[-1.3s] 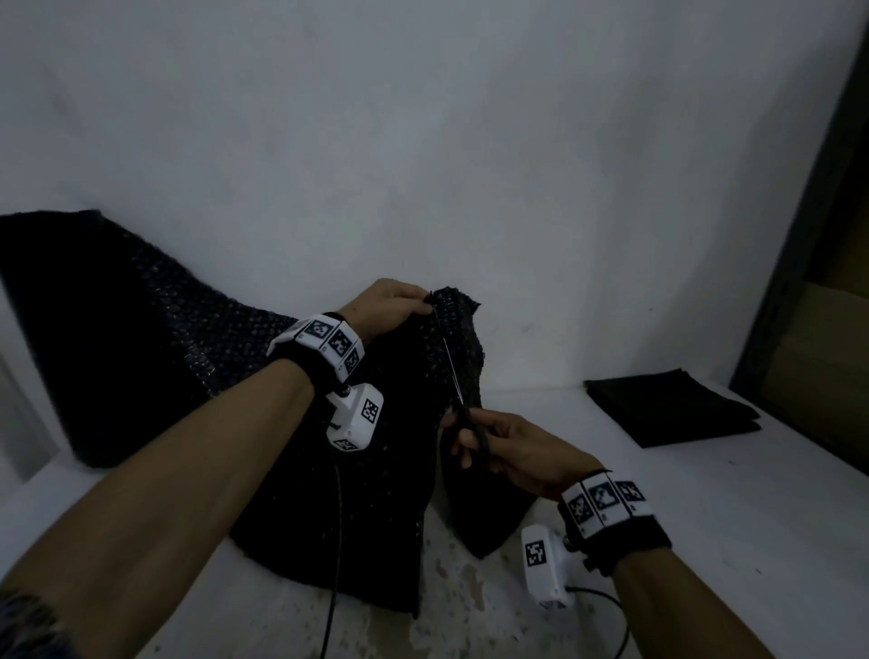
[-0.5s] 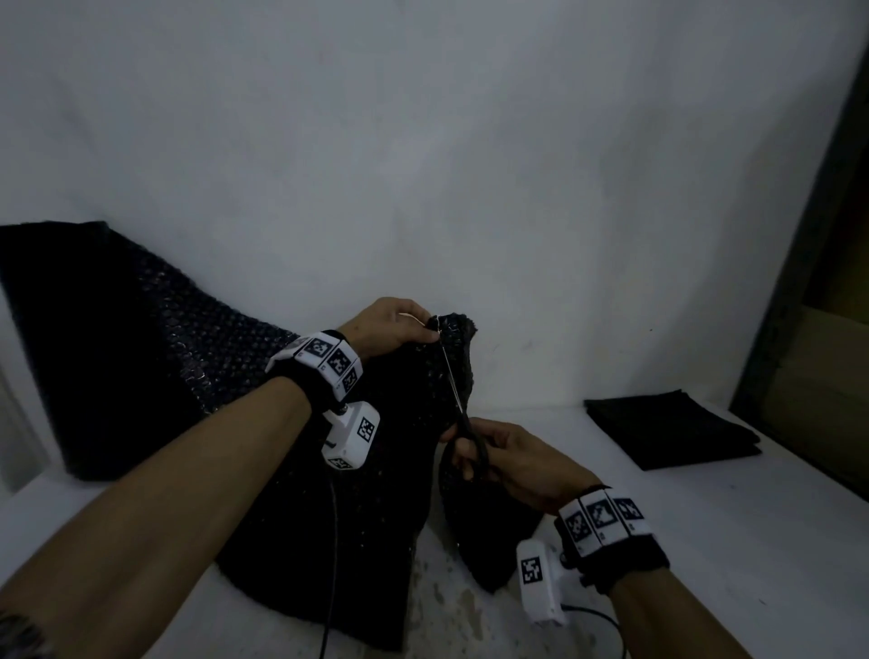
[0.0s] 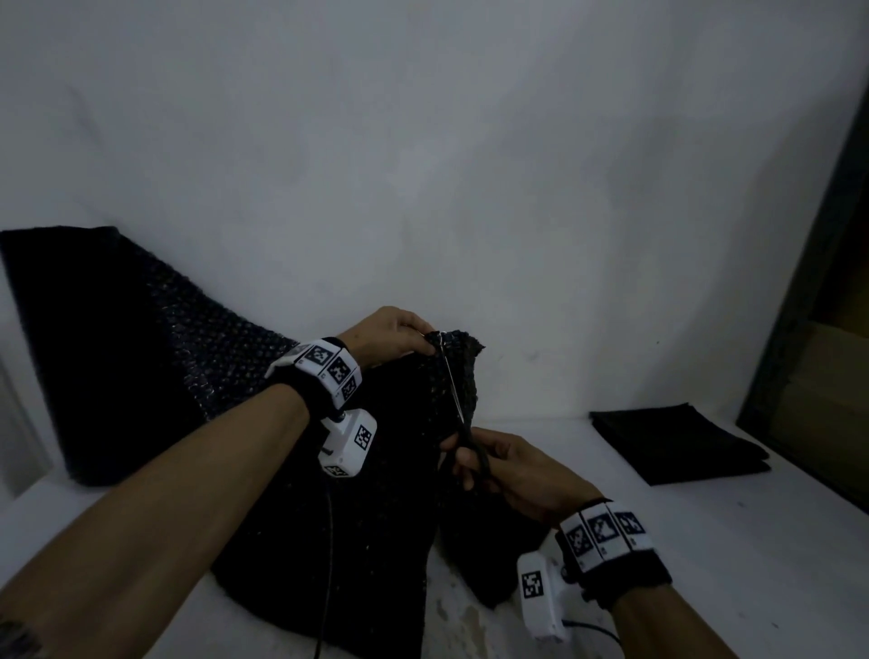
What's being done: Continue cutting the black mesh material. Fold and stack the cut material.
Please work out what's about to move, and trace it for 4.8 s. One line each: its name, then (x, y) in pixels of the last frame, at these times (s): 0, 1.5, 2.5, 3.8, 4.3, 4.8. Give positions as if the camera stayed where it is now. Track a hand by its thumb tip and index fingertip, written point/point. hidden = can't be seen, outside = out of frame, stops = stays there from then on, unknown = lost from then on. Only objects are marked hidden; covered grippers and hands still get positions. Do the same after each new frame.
black-handled scissors: (462, 424) (466, 412) (484, 492) (442, 574) (441, 577) (442, 582)
roll of black mesh material: (217, 370) (218, 372) (227, 410) (218, 437) stops
cut piece of black mesh: (485, 523) (485, 523) (472, 470) (494, 421) (501, 433) (502, 459)
left hand: (432, 355)/(433, 345) (437, 379)/(443, 373) (452, 407)/(427, 393) (430, 369)/(437, 373) (440, 370)/(445, 370) (440, 411)/(419, 408)
right hand: (456, 449)/(444, 447) (453, 432)/(460, 447) (485, 525)/(515, 503) (438, 596)/(462, 562) (457, 601)/(470, 569) (508, 574)/(488, 518)

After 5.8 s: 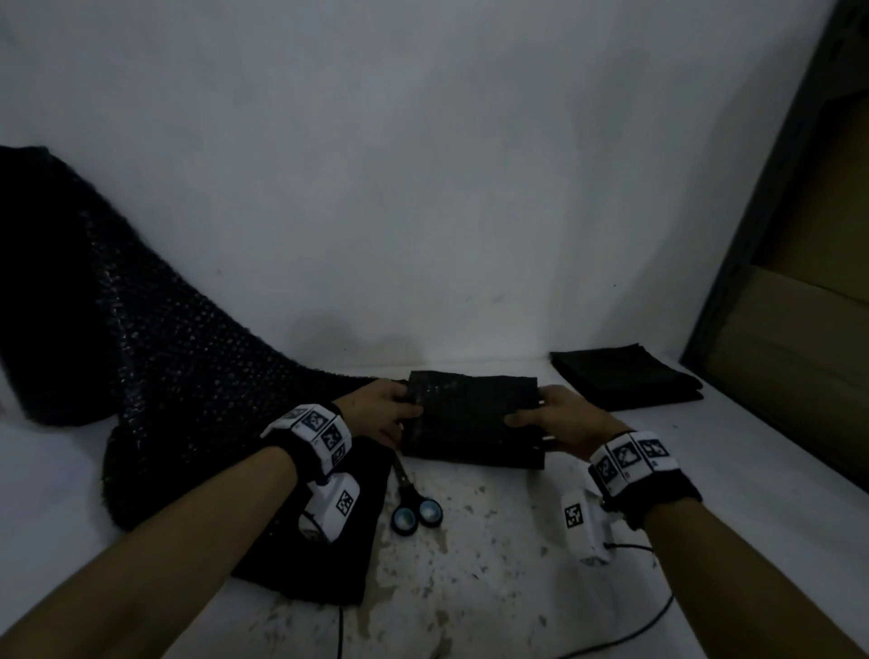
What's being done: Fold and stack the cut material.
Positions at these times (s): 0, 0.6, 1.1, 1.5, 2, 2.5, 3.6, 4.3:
cut piece of black mesh: (474, 419) (484, 437) (471, 430) (465, 430) (477, 426) stops
left hand: (424, 409)/(420, 412) (437, 435)/(425, 426) (426, 433)/(422, 438) (420, 437)/(411, 439) (437, 438)/(420, 429) (435, 440)/(419, 433) (449, 456)/(450, 406) (448, 459)/(449, 407)
right hand: (505, 425)/(508, 413) (529, 435)/(532, 437) (513, 413)/(513, 414) (518, 426)/(521, 435) (534, 421)/(540, 426) (493, 418)/(534, 381) (543, 469)/(528, 422) (513, 442)/(537, 444)

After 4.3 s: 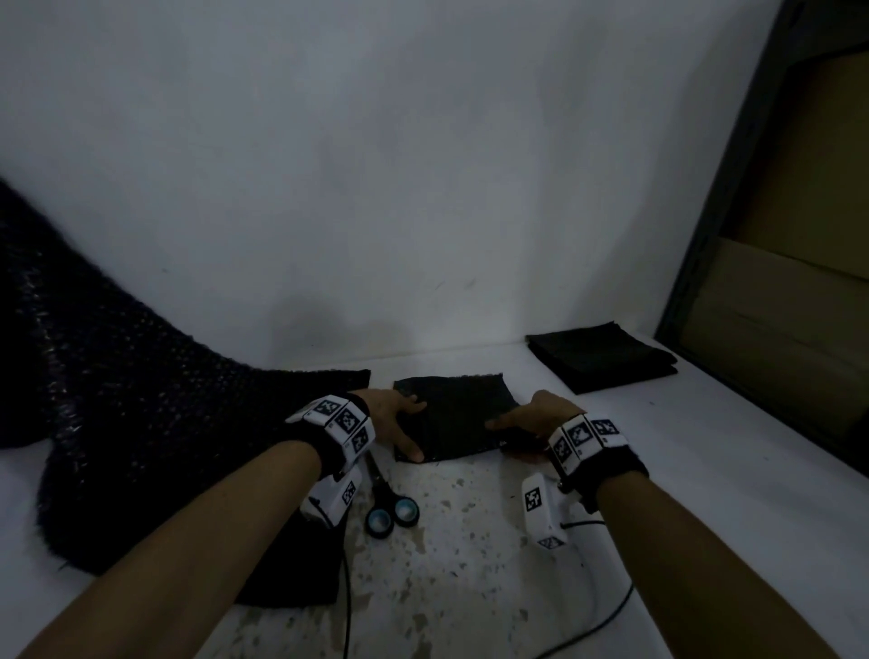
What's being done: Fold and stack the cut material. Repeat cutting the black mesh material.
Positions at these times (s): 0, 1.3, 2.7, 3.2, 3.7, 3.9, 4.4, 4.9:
black-handled scissors: (384, 496) (384, 496) (384, 496) (384, 496) (384, 496) (384, 496) (410, 463) (438, 412)
roll of black mesh material: (115, 391) (115, 391) (115, 391) (115, 391) (115, 391) (115, 391) (123, 380) (153, 339)
cut piece of black mesh: (456, 414) (597, 341) (592, 352) (603, 349) stops
left hand: (424, 454)/(423, 399) (590, 359)/(567, 343) (565, 365)/(544, 337) (474, 350)/(449, 358) (310, 475)/(296, 463) (287, 519)/(295, 462) (330, 516)/(333, 438) (382, 497)/(378, 439)
right hand: (489, 432)/(514, 432) (663, 349)/(657, 338) (584, 372)/(593, 345) (514, 355)/(527, 365) (362, 463)/(401, 458) (364, 473)/(384, 448) (383, 419)/(401, 437) (424, 436)/(446, 422)

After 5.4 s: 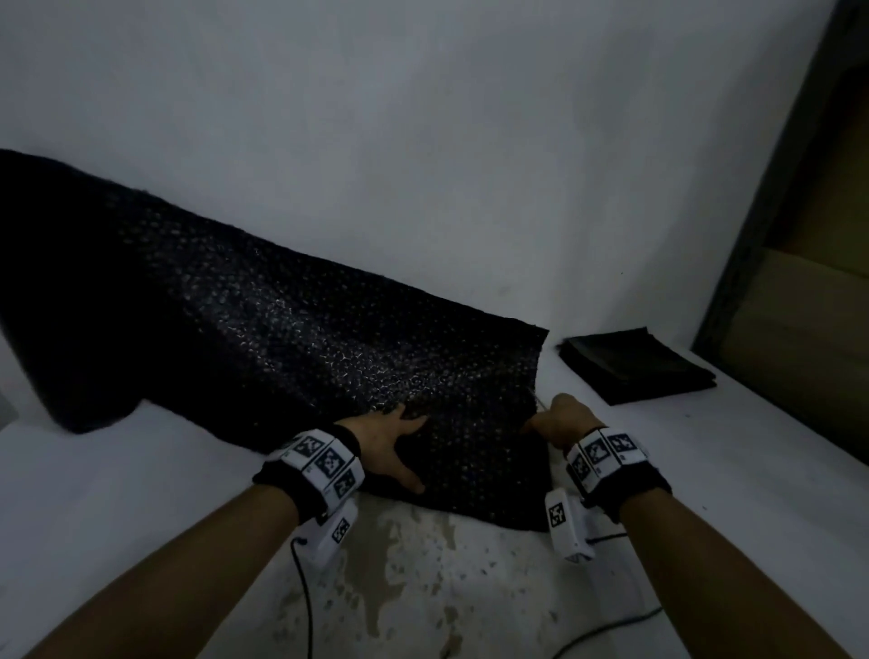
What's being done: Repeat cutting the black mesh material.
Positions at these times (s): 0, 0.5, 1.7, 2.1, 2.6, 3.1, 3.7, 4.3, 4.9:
black-handled scissors: (546, 409) (515, 417) (505, 409) (510, 454) (508, 472) (507, 500) (489, 508) (486, 500) (485, 497)
roll of black mesh material: (258, 323) (266, 338) (265, 350) (262, 355) stops
left hand: (423, 490)/(426, 414) (461, 457)/(434, 409) (456, 459)/(452, 428) (455, 479)/(453, 462) (456, 486)/(449, 479) (452, 472)/(447, 473) (456, 471)/(451, 472) stops
right hand: (530, 424)/(547, 422) (485, 437)/(505, 401) (505, 412)/(512, 427) (520, 446)/(501, 463) (513, 485)/(497, 483) (505, 499)/(492, 523) (483, 496)/(474, 532) (480, 492)/(470, 520) (479, 494)/(471, 516)

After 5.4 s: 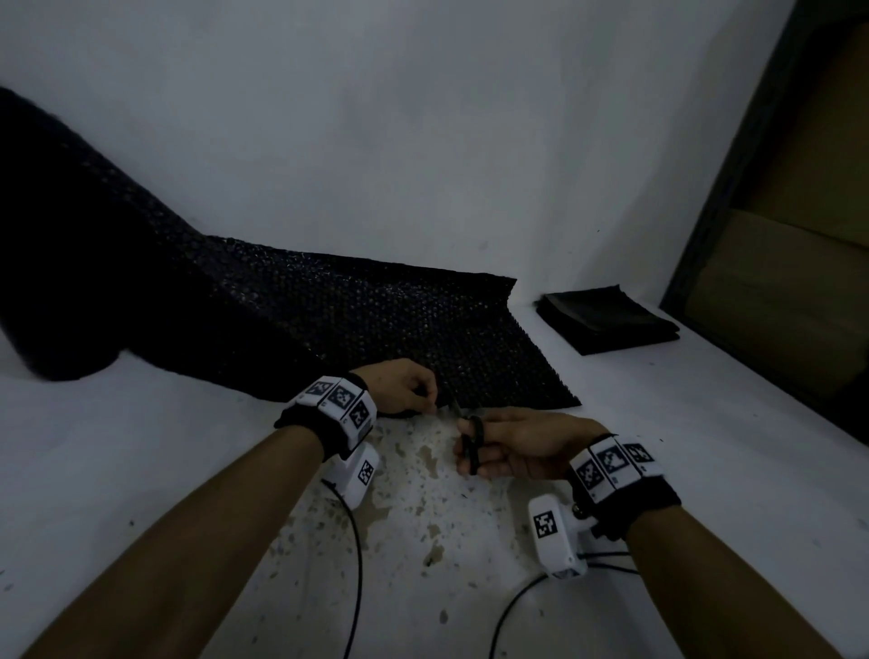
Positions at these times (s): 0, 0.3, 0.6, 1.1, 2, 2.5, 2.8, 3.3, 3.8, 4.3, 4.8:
black-handled scissors: (467, 425) (465, 418) (464, 419) (460, 407) (460, 407) (453, 393) (454, 392) (448, 381) (453, 380) (445, 373) (447, 374)
left hand: (437, 408)/(431, 410) (436, 406)/(430, 408) (434, 404)/(429, 404) (436, 405)/(429, 406) (429, 403)/(418, 359) (428, 406)/(415, 362) (428, 406)/(415, 363) (427, 410)/(415, 364) (425, 414)/(419, 362) (423, 417)/(417, 361) (421, 376)/(409, 355)
right hand: (456, 418)/(453, 442) (451, 409)/(449, 437) (452, 409)/(450, 431) (446, 395)/(446, 426) (446, 398)/(443, 422) (438, 384)/(439, 412) (438, 384)/(441, 408) (431, 375)/(437, 402) (437, 374)/(440, 399) (430, 363)/(435, 389) (433, 373)/(437, 394)

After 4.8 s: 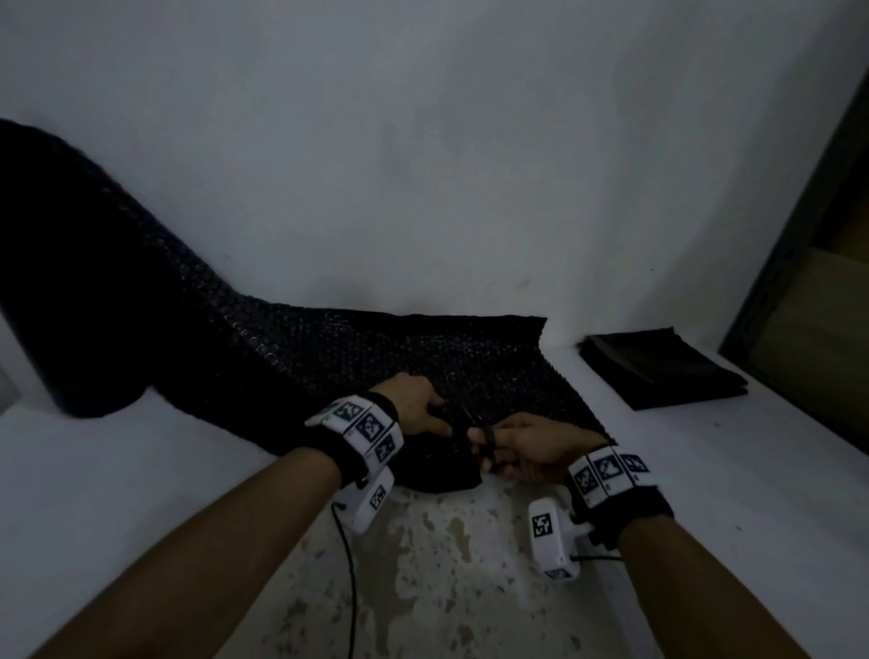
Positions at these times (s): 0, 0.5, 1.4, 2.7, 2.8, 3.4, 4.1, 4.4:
black-handled scissors: (482, 432) (480, 437) (469, 413) (469, 419) (468, 417) (464, 413) (459, 406) (457, 401)
left hand: (453, 431)/(440, 404) (454, 449)/(443, 398) (452, 450)/(444, 407) (447, 440)/(438, 390) stops
right hand: (467, 431)/(470, 453) (465, 427)/(466, 452) (455, 407)/(462, 438) (455, 415)/(460, 441) (453, 414)/(458, 438) (448, 407)/(455, 436) (445, 401)/(456, 427) (440, 396)/(449, 427)

